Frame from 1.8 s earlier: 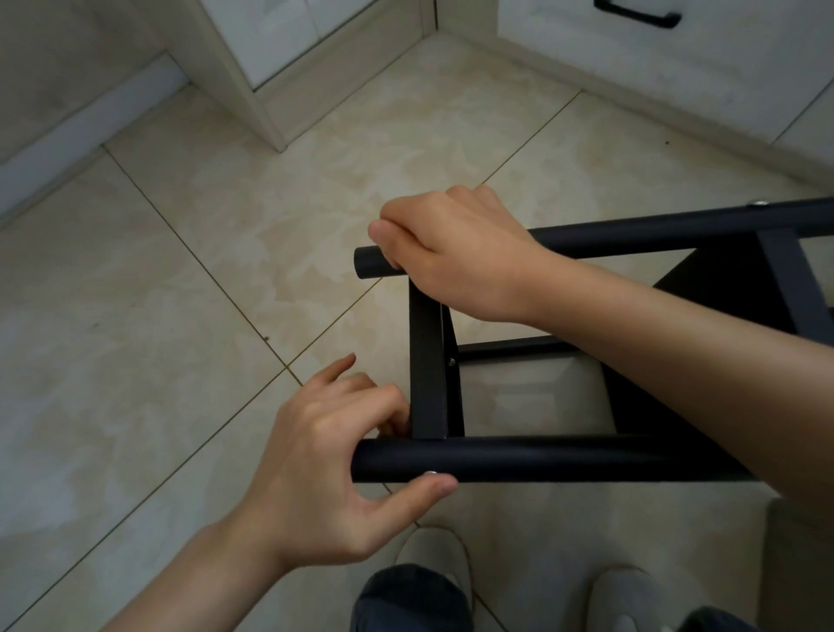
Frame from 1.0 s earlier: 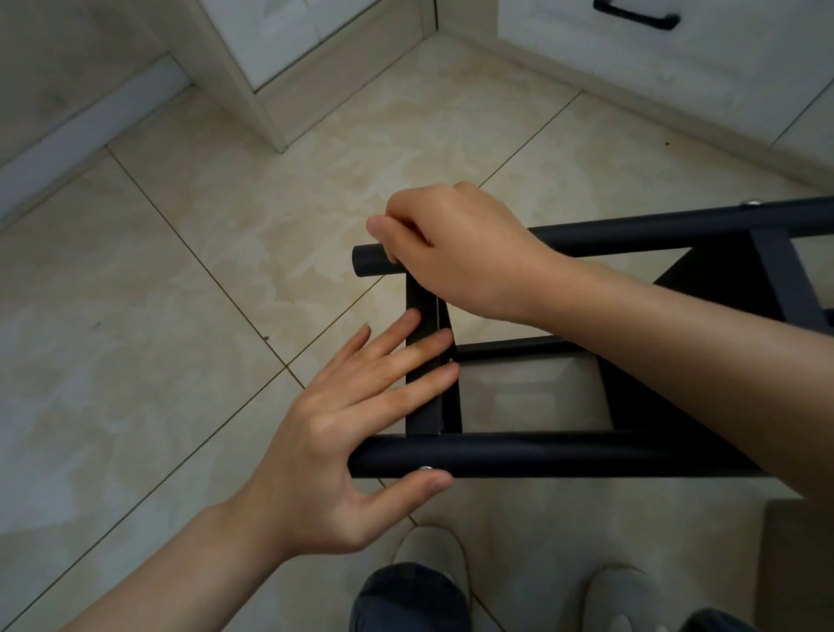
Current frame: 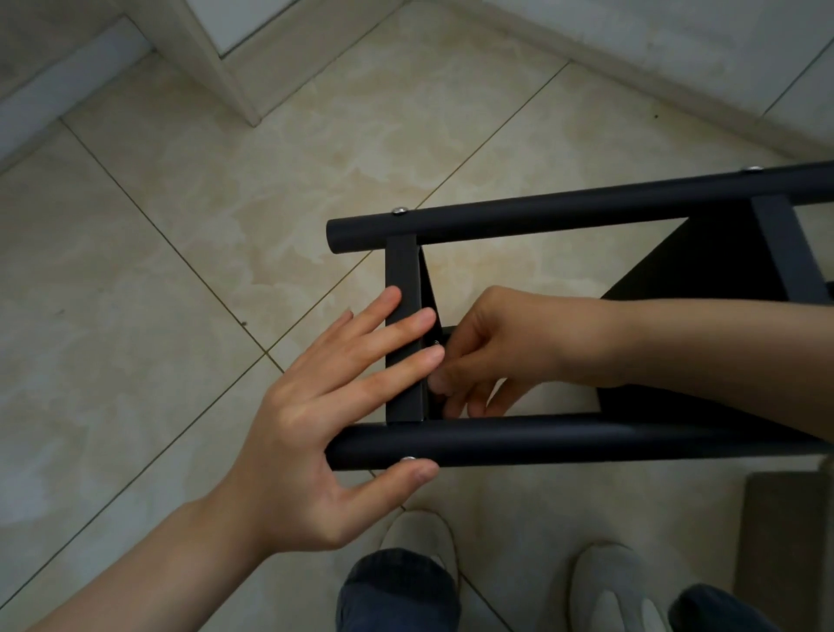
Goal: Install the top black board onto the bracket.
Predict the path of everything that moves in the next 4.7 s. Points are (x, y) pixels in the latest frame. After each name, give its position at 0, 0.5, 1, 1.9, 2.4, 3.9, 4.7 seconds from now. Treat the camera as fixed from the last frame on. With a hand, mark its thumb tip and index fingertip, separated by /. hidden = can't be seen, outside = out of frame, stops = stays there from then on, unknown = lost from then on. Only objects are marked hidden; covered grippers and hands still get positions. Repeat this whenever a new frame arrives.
black three-tier shelf rack: (691, 287) (691, 284) (683, 291) (678, 294) (675, 294) (677, 285) (671, 290)
right hand: (430, 383)/(435, 398) (424, 393)/(422, 398) (417, 404)/(411, 408) (413, 411)/(415, 424) (411, 408)/(410, 420) (418, 417)/(412, 425) (414, 406)/(411, 423)

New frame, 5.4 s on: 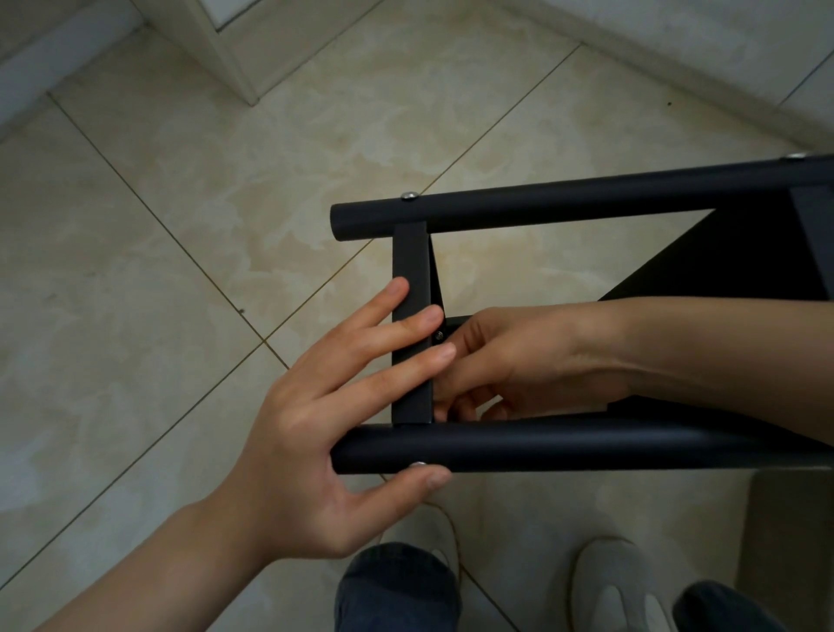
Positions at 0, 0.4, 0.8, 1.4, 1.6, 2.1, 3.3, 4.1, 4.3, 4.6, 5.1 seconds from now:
right hand: (412, 401)/(420, 427) (409, 402)/(412, 431) (413, 403)/(410, 429) (414, 406)/(415, 431) (410, 403)/(415, 430) (415, 406)/(411, 431) (406, 383)/(411, 427) (418, 407)/(425, 430) stops

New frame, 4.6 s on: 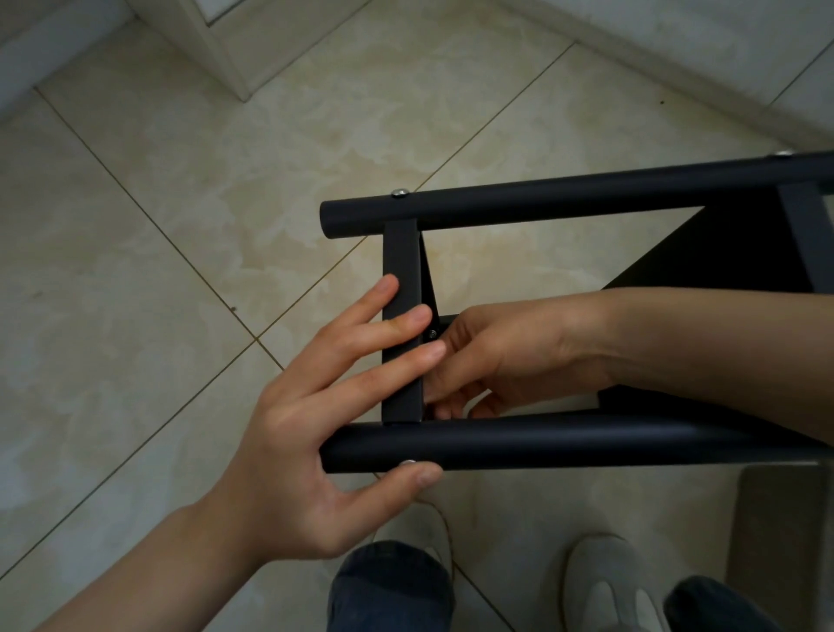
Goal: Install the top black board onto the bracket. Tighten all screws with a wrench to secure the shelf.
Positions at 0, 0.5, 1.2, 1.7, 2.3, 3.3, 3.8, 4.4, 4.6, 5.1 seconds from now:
black three-tier shelf rack: (704, 274) (699, 272) (729, 258) (808, 287) (825, 306) hidden hidden hidden hidden hidden
left hand: (443, 432)/(427, 324) (446, 432)/(430, 325) (441, 439)/(435, 329) (441, 451)/(347, 328) (448, 394)/(387, 301) unknown
right hand: (410, 401)/(417, 423) (412, 403)/(416, 423) (428, 386)/(411, 422) (494, 432)/(456, 399) (572, 402)/(526, 349) unknown

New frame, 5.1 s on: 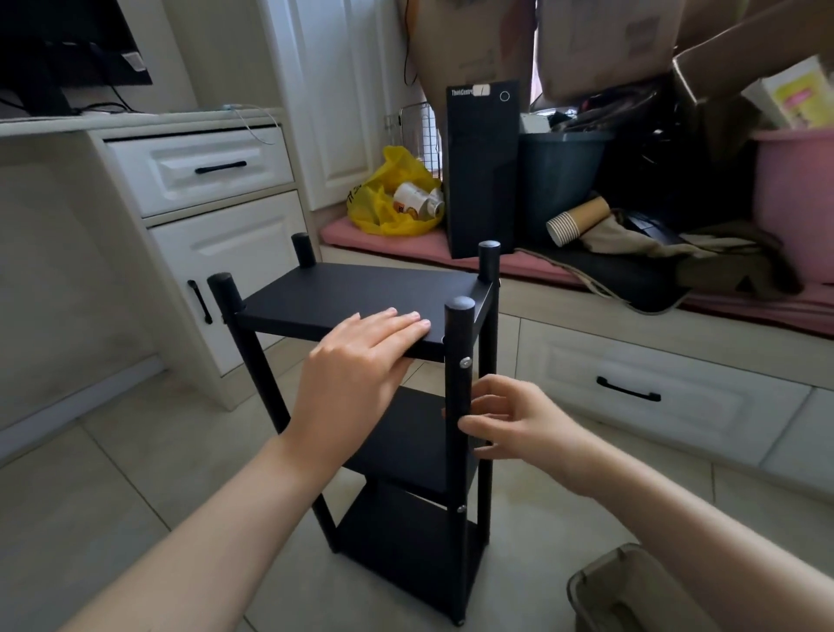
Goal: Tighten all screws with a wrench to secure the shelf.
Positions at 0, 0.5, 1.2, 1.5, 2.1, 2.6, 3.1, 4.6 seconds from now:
black three-tier shelf rack: (410, 440) (428, 415) (437, 384) (499, 433) (505, 488) (510, 493) (513, 483) (550, 486)
translucent gray plastic bin: (632, 599) (632, 599) (632, 599) (632, 599) (632, 599) (632, 599) (632, 599) outside
left hand: (401, 357)/(416, 319) (452, 414)/(429, 391) (500, 432)/(504, 417) (462, 429)/(471, 411) (406, 432)/(421, 410) (429, 444)/(425, 447) (461, 400)/(449, 381) (564, 407)/(561, 404)
right hand: (459, 423)/(455, 407) (491, 346)/(500, 324) (546, 363)/(545, 347) (574, 388)/(573, 360) (560, 464)/(557, 431) (573, 459)/(562, 434) (559, 379)/(551, 358) outside

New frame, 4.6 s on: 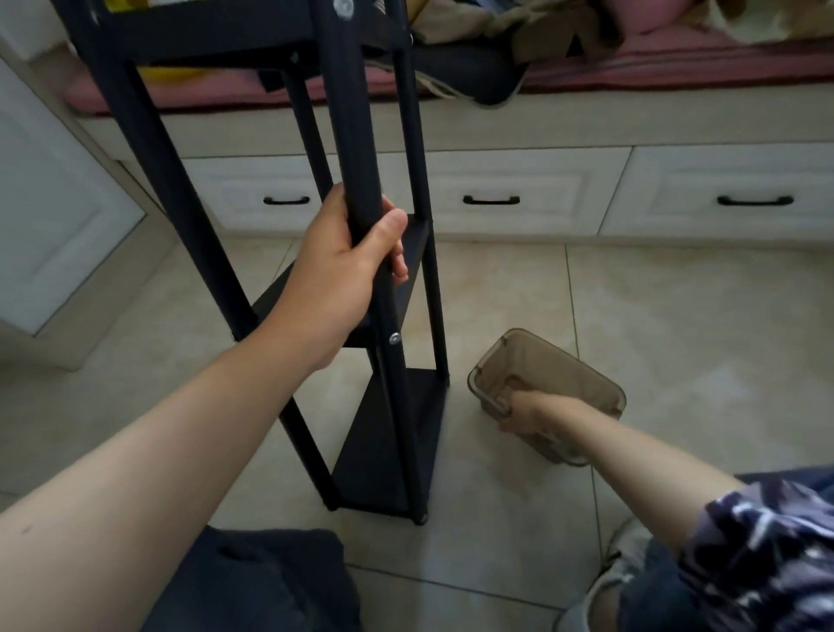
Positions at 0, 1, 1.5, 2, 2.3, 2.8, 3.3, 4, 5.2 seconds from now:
black three-tier shelf rack: (384, 293) (377, 288) (376, 285) (370, 279) (370, 280) (361, 281) (342, 305) (352, 305) (321, 279)
translucent gray plastic bin: (547, 388) (494, 423) (492, 414) (488, 401) stops
small silver wrench: (565, 409) (565, 409) (565, 409) (565, 409) (565, 409) hidden hidden (427, 185) (272, 96)
left hand: (400, 211)/(396, 210) (396, 208)/(393, 210) (388, 211)/(385, 213) (384, 209)/(383, 211) (383, 210)/(383, 211) (373, 208)/(374, 211) (355, 214)/(364, 227) (367, 200)/(372, 230) (264, 188)/(271, 178)
right hand: (497, 424)/(512, 407) (501, 443)/(497, 440) unknown

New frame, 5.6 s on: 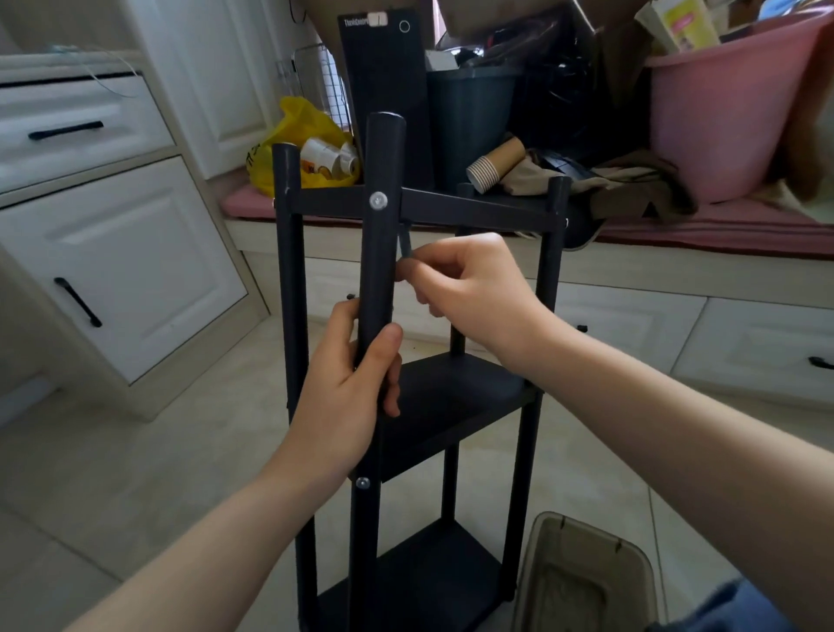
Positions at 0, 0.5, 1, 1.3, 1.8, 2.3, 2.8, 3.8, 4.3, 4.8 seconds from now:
black three-tier shelf rack: (430, 407) (418, 417) (417, 418) (411, 418) (412, 422) (413, 421) (417, 425) (407, 427) stops
small silver wrench: (405, 245) (390, 235) (381, 239) (374, 239) (364, 232) (379, 244) (382, 239) (367, 234) stops
left hand: (398, 322)/(402, 309) (376, 322)/(386, 299) (370, 328)/(382, 307) (364, 328)/(374, 312) (360, 324)/(374, 310) (361, 319)/(370, 310) (363, 331)/(375, 310) (362, 326)/(373, 317) stops
right hand: (408, 262)/(393, 270) (395, 253)/(378, 254) (372, 256)/(369, 267) (374, 254)/(362, 273) (362, 248)/(354, 277) (380, 264)/(374, 292) (382, 254)/(366, 274) (364, 246)/(352, 276) (371, 257)/(365, 286) (367, 251)/(358, 285)

